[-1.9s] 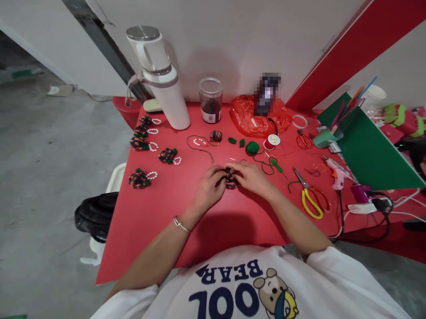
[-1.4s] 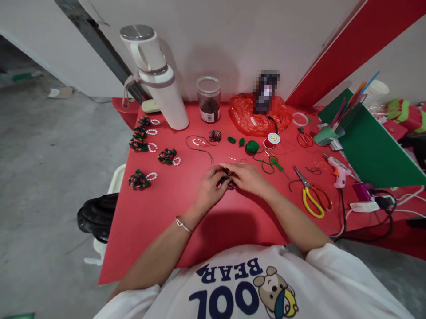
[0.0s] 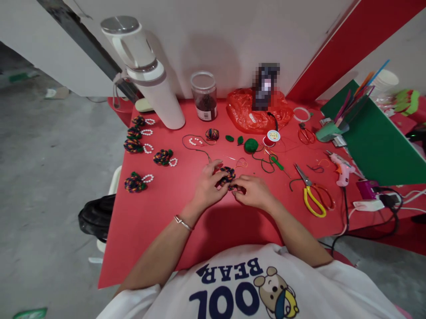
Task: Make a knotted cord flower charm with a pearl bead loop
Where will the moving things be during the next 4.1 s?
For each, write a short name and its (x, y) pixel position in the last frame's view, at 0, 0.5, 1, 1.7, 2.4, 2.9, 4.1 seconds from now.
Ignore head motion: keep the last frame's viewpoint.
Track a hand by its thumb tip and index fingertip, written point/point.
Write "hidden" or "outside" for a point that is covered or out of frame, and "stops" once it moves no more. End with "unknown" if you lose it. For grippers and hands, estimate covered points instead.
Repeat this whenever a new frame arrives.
left hand: (227, 181)/(229, 175) (227, 181)/(230, 177) (227, 180)/(231, 178) (229, 182)/(235, 179) (227, 181)/(235, 176) (227, 180)/(225, 168) (226, 181)/(231, 178)
right hand: (236, 190)/(230, 186) (240, 190)/(235, 190) (245, 190)/(240, 191) (246, 179)/(240, 177) (241, 177)/(232, 167) (240, 181)/(232, 168) (239, 179)/(233, 175)

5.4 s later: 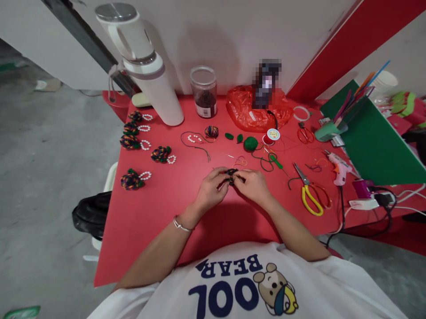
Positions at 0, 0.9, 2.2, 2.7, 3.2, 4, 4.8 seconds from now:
right hand: (235, 178)/(233, 181) (240, 175)/(235, 173) (236, 173)/(236, 176) (235, 175)/(232, 179) (246, 170)/(240, 170) (246, 174)/(243, 171) (241, 169)/(238, 168)

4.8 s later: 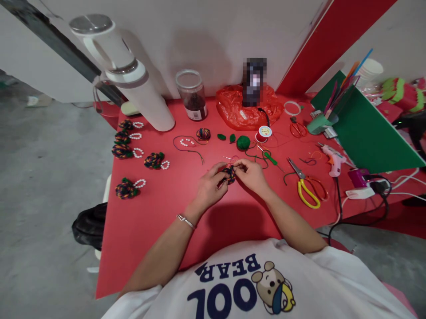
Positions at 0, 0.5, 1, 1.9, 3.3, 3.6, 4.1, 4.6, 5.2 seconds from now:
multicolored knotted cord flower: (229, 174) (229, 174) (229, 175) (210, 175) (202, 174) (203, 175) (205, 178) (204, 175) (203, 175)
left hand: (225, 181)/(231, 178) (226, 180)/(232, 177) (230, 181)/(233, 177) (206, 173)/(209, 172) (199, 172)/(199, 173) (200, 173)/(199, 174) (201, 176)/(203, 175) (200, 176)/(200, 175) (197, 175)/(200, 172)
right hand: (236, 168)/(233, 168) (237, 171)/(230, 168) (237, 174)/(230, 170) (228, 183)/(220, 166) (221, 193)/(223, 197) (233, 197)/(234, 202) (240, 200)/(240, 204) (232, 205)/(233, 207) (236, 168)/(234, 170)

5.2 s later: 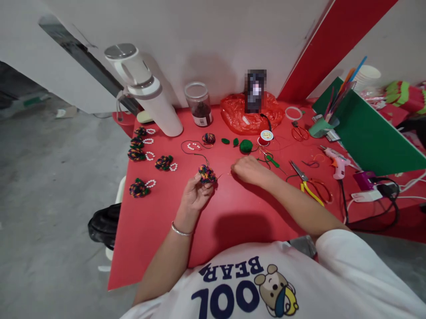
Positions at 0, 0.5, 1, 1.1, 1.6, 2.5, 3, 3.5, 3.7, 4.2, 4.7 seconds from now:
multicolored knotted cord flower: (208, 175) (205, 174) (204, 175) (204, 175) (206, 177) (209, 177) (211, 177) (213, 178) (214, 179) stops
needle with red thread: hidden (239, 187) (225, 186) (224, 187) (256, 156) (233, 165) (232, 163) (230, 165) (229, 165) (227, 167) (221, 175)
left hand: (202, 175)/(205, 173) (200, 174)/(203, 172) (199, 172)/(206, 170) (198, 172)/(206, 170) (200, 173)/(209, 172) (204, 175)/(212, 172) (207, 175)/(212, 174) (208, 176)/(214, 176) (209, 177)/(214, 176) (211, 178)/(213, 178) (213, 177)/(214, 179)
right hand: (238, 169)/(237, 172) (239, 181)/(231, 181) (227, 190)/(221, 187) (232, 184)/(228, 184) (261, 155)/(253, 157) (238, 168)/(231, 170) (238, 169)/(228, 172) (236, 170)/(227, 174) (233, 171)/(227, 174) (230, 173)/(224, 175) (228, 179)/(218, 176)

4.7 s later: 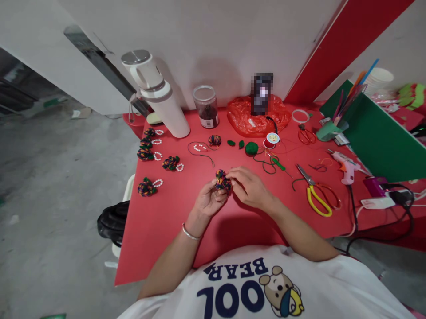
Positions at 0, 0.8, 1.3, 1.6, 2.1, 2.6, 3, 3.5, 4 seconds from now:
multicolored knotted cord flower: (222, 182) (217, 178) stops
needle with red thread: (227, 177) hidden hidden hidden (184, 228) (209, 218) (219, 194) stops

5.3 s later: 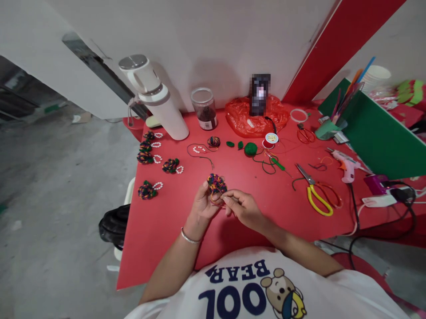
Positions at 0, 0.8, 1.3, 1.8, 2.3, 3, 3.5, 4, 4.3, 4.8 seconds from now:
multicolored knotted cord flower: (216, 184) (218, 184) (220, 185) (225, 186) (229, 190) stops
needle with red thread: (220, 195) (222, 195) (223, 193) (223, 194) (228, 180) (236, 155) (245, 135) (244, 123) (252, 117) (255, 116)
left hand: (209, 177)/(221, 179) (212, 176)/(220, 179) (214, 179)/(222, 180) (221, 183)/(223, 184) (227, 185)/(227, 188) stops
right hand: (224, 197)/(220, 201) (226, 196)/(223, 201) (225, 195)/(224, 199) (225, 195)/(233, 190) (226, 168)/(227, 172) (230, 154)/(224, 161) (239, 138)/(232, 142) (237, 132)/(234, 140) (246, 124)/(241, 132) (254, 123)/(248, 131)

